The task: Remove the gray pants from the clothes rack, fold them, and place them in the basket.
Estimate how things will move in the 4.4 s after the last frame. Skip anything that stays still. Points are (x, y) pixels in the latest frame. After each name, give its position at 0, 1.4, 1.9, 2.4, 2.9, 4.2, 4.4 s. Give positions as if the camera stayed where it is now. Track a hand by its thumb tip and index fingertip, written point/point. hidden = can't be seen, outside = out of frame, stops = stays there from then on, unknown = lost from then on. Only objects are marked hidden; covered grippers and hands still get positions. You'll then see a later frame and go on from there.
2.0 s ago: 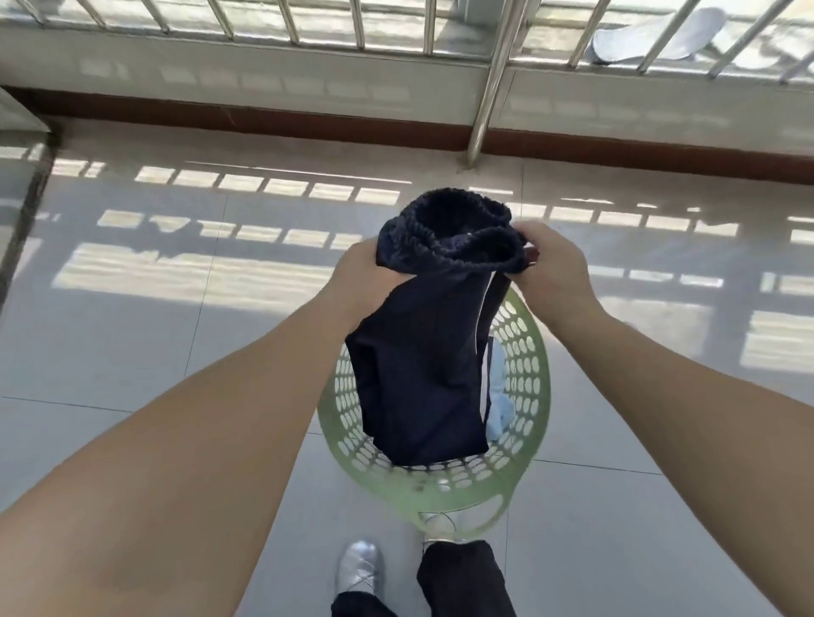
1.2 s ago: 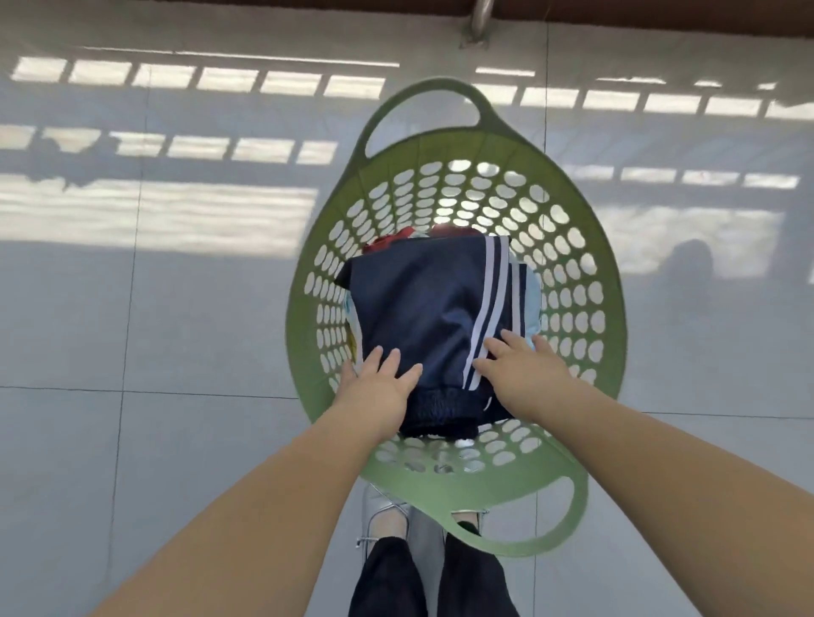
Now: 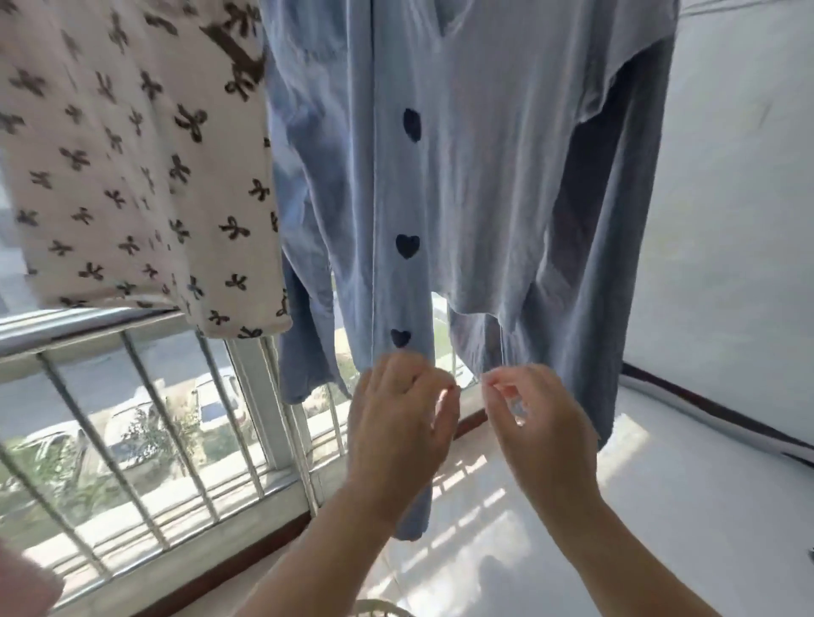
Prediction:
gray pants: (598, 280) (642, 15) (631, 5) (681, 0) (730, 11) (641, 36) (635, 61)
left hand: (451, 390)/(446, 391) outside outside outside outside outside outside
right hand: (482, 381)/(485, 380) outside outside outside outside outside outside

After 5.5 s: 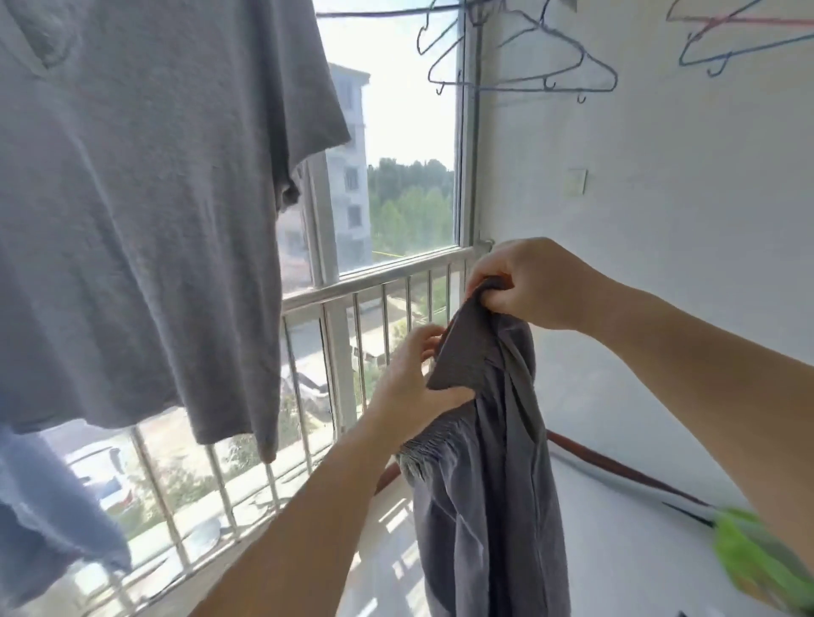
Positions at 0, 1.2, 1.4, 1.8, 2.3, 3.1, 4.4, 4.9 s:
gray pants: (490, 464) outside outside outside outside hidden hidden hidden
left hand: (478, 397)/(452, 333) outside outside outside outside outside unknown
right hand: (487, 295)/(463, 301) outside outside outside outside outside unknown

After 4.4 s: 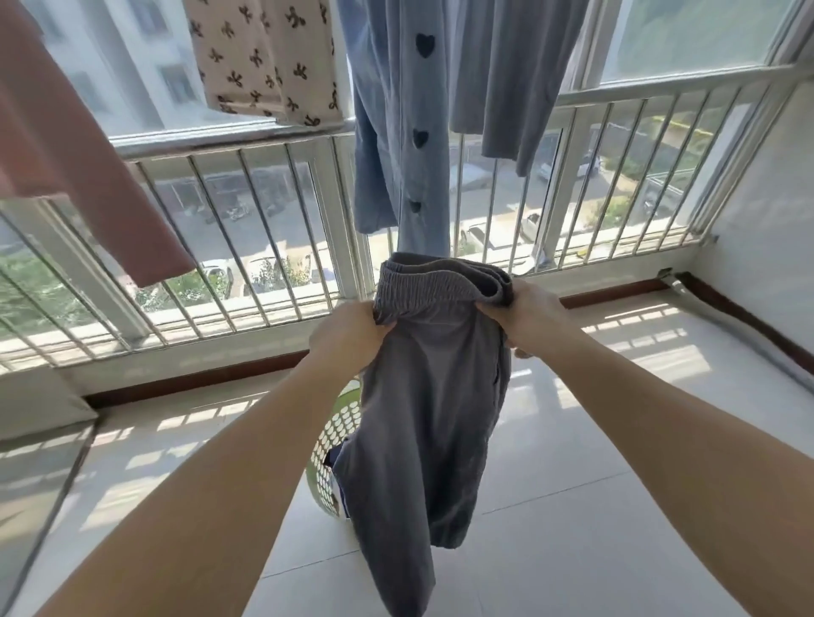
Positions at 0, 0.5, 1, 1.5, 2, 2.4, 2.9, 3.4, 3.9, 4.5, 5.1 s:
gray pants: (426, 413) (337, 342) (272, 281) (260, 319) (286, 324) (296, 289) (291, 343) (314, 380) (347, 370) (353, 398) (360, 436)
left hand: (393, 311)/(380, 322) (280, 200)/(284, 199) (220, 147)/(231, 140) (229, 253)/(239, 252) (267, 267)/(265, 266) (274, 231)/(272, 232) (278, 316)/(279, 314) (298, 355)/(298, 360) (328, 336)/(327, 335) (340, 354)/(340, 353) (339, 433)/(345, 428)
right hand: (472, 292)/(485, 308) (346, 170)/(350, 159) (270, 111)/(281, 107) (274, 224)/(292, 224) (317, 245)/(328, 245) (325, 215)/(328, 208) (324, 290)/(332, 291) (345, 333)/(348, 336) (365, 317)/(367, 320) (374, 350)/(371, 345) (385, 435)/(378, 424)

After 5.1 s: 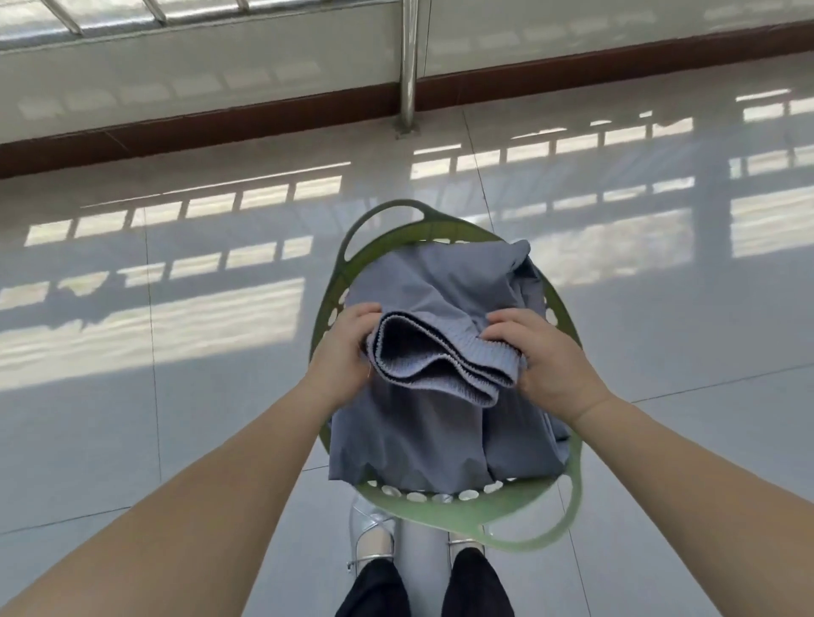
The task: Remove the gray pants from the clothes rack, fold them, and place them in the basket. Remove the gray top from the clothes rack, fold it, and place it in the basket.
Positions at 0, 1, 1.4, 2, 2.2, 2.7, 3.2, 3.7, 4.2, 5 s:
gray pants: (443, 369) (436, 374) (437, 374) (463, 353) stops
left hand: (385, 347)/(399, 338) (419, 442)/(425, 354) (422, 433)/(426, 358) (418, 400)/(424, 354) (433, 335)/(438, 333) unknown
right hand: (502, 370)/(484, 340) (454, 426)/(443, 344) (450, 421)/(439, 349) (453, 386)/(452, 356) (490, 342)/(480, 341) unknown

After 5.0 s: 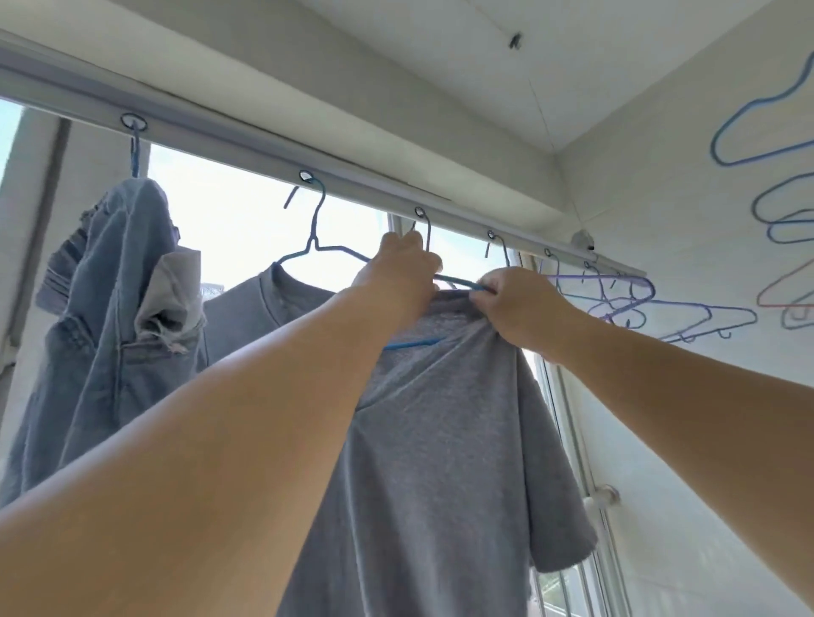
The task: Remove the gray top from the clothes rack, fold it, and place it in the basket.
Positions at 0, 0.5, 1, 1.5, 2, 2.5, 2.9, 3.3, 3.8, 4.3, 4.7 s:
gray V-neck top: (426, 464) (415, 523) outside outside outside outside outside hidden hidden outside outside
purple wire hanger: (427, 239) (498, 255) (377, 365) (377, 365) hidden hidden hidden hidden hidden hidden hidden
blue wire hanger: (337, 254) (344, 252) (318, 269) (318, 269) hidden hidden hidden hidden hidden hidden hidden
left hand: (433, 274)/(433, 257) (418, 263)/(434, 231) (332, 448)/(365, 404) outside outside outside outside outside outside outside outside
right hand: (477, 289)/(469, 297) (417, 375)/(473, 390) (365, 497)/(409, 486) outside outside outside outside outside outside outside outside

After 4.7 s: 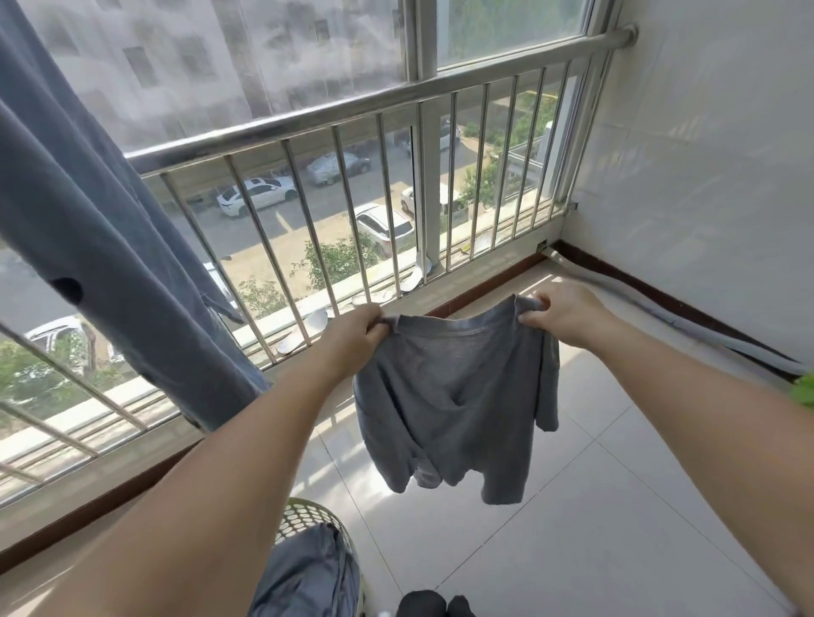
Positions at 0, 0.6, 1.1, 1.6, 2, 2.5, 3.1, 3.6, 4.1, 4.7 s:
gray V-neck top: (458, 401) (460, 421) (429, 461) (378, 536) outside outside outside outside outside outside
left hand: (384, 320)/(381, 329) (409, 360)/(409, 381) (413, 377)/(424, 384) (368, 488)/(364, 424) (331, 528)/(335, 500) (240, 568)/(228, 553) outside/(69, 583) outside outside outside
right hand: (522, 315)/(544, 316) (485, 340)/(505, 354) (414, 406)/(430, 398) (378, 459)/(349, 465) (377, 540)/(353, 524) (339, 546)/(351, 565) (238, 547)/(249, 530) (139, 560)/(102, 557) (123, 530)/(74, 544) outside

